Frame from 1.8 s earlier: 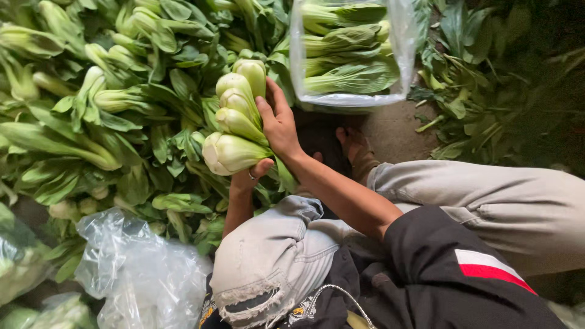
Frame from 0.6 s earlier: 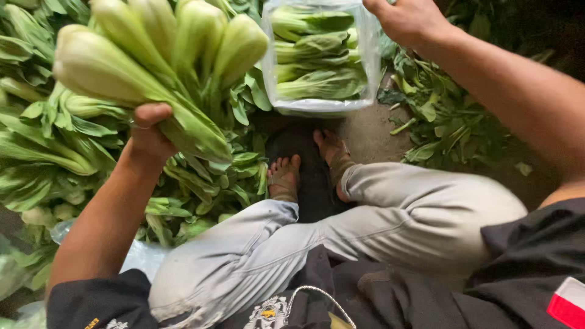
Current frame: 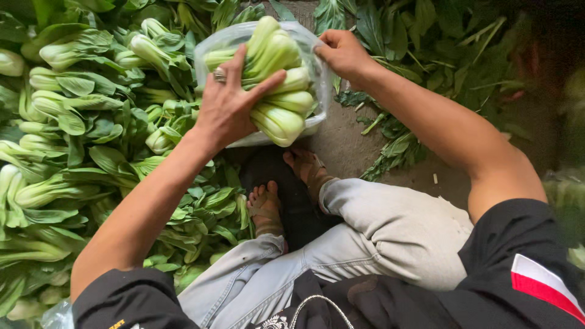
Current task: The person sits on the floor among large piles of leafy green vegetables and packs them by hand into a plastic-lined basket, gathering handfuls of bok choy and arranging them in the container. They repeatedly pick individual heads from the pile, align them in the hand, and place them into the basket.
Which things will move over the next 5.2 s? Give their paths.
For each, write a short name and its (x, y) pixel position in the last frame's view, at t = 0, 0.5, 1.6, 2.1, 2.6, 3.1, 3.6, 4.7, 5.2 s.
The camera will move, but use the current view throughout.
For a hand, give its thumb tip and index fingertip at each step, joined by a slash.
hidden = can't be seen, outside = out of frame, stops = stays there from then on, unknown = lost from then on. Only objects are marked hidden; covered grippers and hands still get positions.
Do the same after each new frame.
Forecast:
bunch of bok choy: (272, 80) (276, 102) (267, 87) (270, 91) (269, 87) (267, 85) (265, 83) (274, 93) (258, 78)
left hand: (265, 115)/(280, 70) (263, 128)/(295, 107) (279, 123)/(281, 92) (285, 126)/(289, 85) (293, 126)/(315, 97) (292, 97)/(290, 81) (293, 120)/(290, 115) (279, 62)/(288, 41) unknown
right hand: (312, 49)/(312, 49) (298, 37)/(299, 36) (320, 89)/(316, 87) (320, 97)/(317, 89) (325, 99)/(327, 91) (308, 32)/(316, 26) (307, 38)/(312, 37) (304, 30)/(310, 28) unknown

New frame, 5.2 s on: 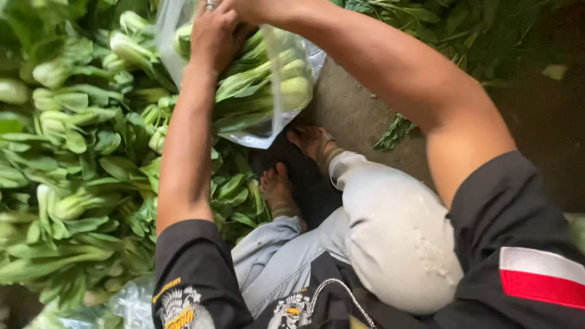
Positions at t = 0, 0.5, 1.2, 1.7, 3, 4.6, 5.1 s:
bunch of bok choy: (245, 59) (222, 42) (221, 45) (221, 47) (234, 56) stops
clear plastic bag of bok choy: (246, 65) (235, 58) (243, 53) (237, 50) (231, 43) (238, 52) (254, 41)

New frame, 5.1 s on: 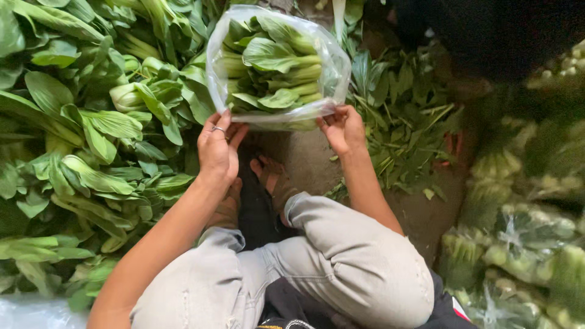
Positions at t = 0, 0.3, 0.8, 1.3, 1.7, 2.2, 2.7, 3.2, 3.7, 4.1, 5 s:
clear plastic bag of bok choy: (276, 69) (274, 83) (267, 81) (265, 80) (266, 78) (272, 74) (274, 68) (275, 72) (276, 71) (275, 70) (279, 75)
left hand: (226, 113)/(226, 109) (220, 126)/(224, 116) (210, 35)/(202, 37) (207, 20)/(210, 21) (241, 2)/(228, 23) (191, 46)/(197, 66) (238, 110)/(233, 110) (221, 115)/(219, 109) (232, 15)/outside (237, 32)/(213, 10) (231, 26)/(210, 47)
right hand: (339, 107)/(336, 104) (348, 99)/(329, 105) (300, 35)/(314, 32) (323, 6)/(306, 31) (310, 5)/(314, 29) (353, 57)/(355, 65) (327, 117)/(324, 108) (332, 119)/(331, 111) (346, 46)/(303, 38) (309, 17)/outside (338, 41)/(362, 3)

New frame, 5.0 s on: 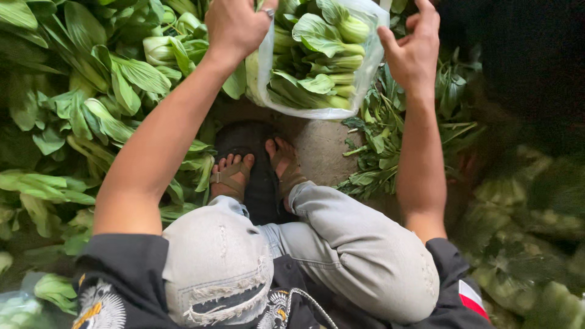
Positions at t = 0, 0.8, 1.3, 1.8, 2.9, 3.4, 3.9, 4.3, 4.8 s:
clear plastic bag of bok choy: (315, 57) (312, 79) (308, 75) (310, 62) (299, 72) (313, 60) (305, 59) (302, 63) (302, 50)
left hand: outside/(252, 14) (268, 123)/(269, 104) (247, 96)/(245, 71) (264, 89)/(254, 72) (253, 3)/outside (262, 21)/outside (267, 82)/(265, 104) (251, 93)/(243, 113) (273, 128)/(274, 110)
right hand: (383, 33)/outside (336, 133)/(339, 110) (330, 135)/(340, 128) (369, 98)/(376, 86) (364, 19)/(369, 13) (368, 46)/(379, 26) (347, 101)/(370, 85) (354, 112)/(370, 82) (328, 94)/(325, 83)

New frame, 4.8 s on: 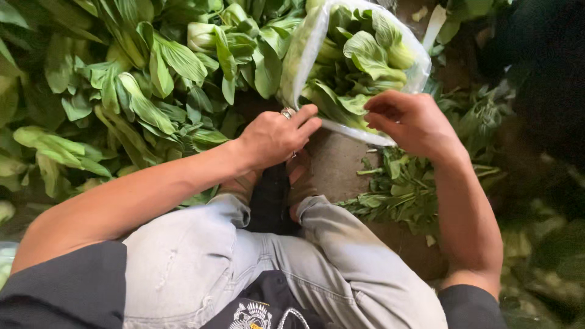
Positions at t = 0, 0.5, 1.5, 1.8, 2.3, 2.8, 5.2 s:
clear plastic bag of bok choy: (355, 71) (355, 67) (350, 87) (352, 87) (353, 84) (355, 77) (360, 68)
left hand: (306, 140)/(312, 124) (319, 138)/(318, 133) (340, 27)/(339, 17) (326, 37)/(340, 13) (341, 13)/(343, 12) (374, 5)/(363, 3) unknown
right hand: (369, 118)/(367, 106) (326, 114)/(330, 111) (323, 75)/(361, 41) (326, 78)/(369, 41) (319, 86)/(358, 48) (315, 83)/(352, 46) (246, 184)/(251, 114)

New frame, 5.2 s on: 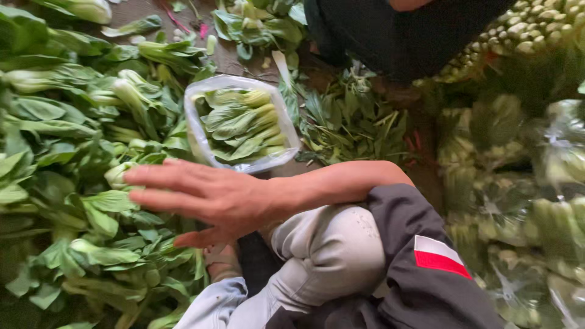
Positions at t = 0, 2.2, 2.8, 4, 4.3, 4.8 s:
pale white bok choy head: hidden (232, 178) (206, 190) (221, 168) (219, 156) (244, 160)
light green bok choy head: hidden outside (172, 185) (217, 147) (197, 137) (225, 154)
right hand: (192, 250)/(147, 197) (219, 202)/(213, 170) (196, 209)/(191, 138) (212, 201)/(218, 124) (212, 178)/(210, 124) (239, 151)/(224, 137)

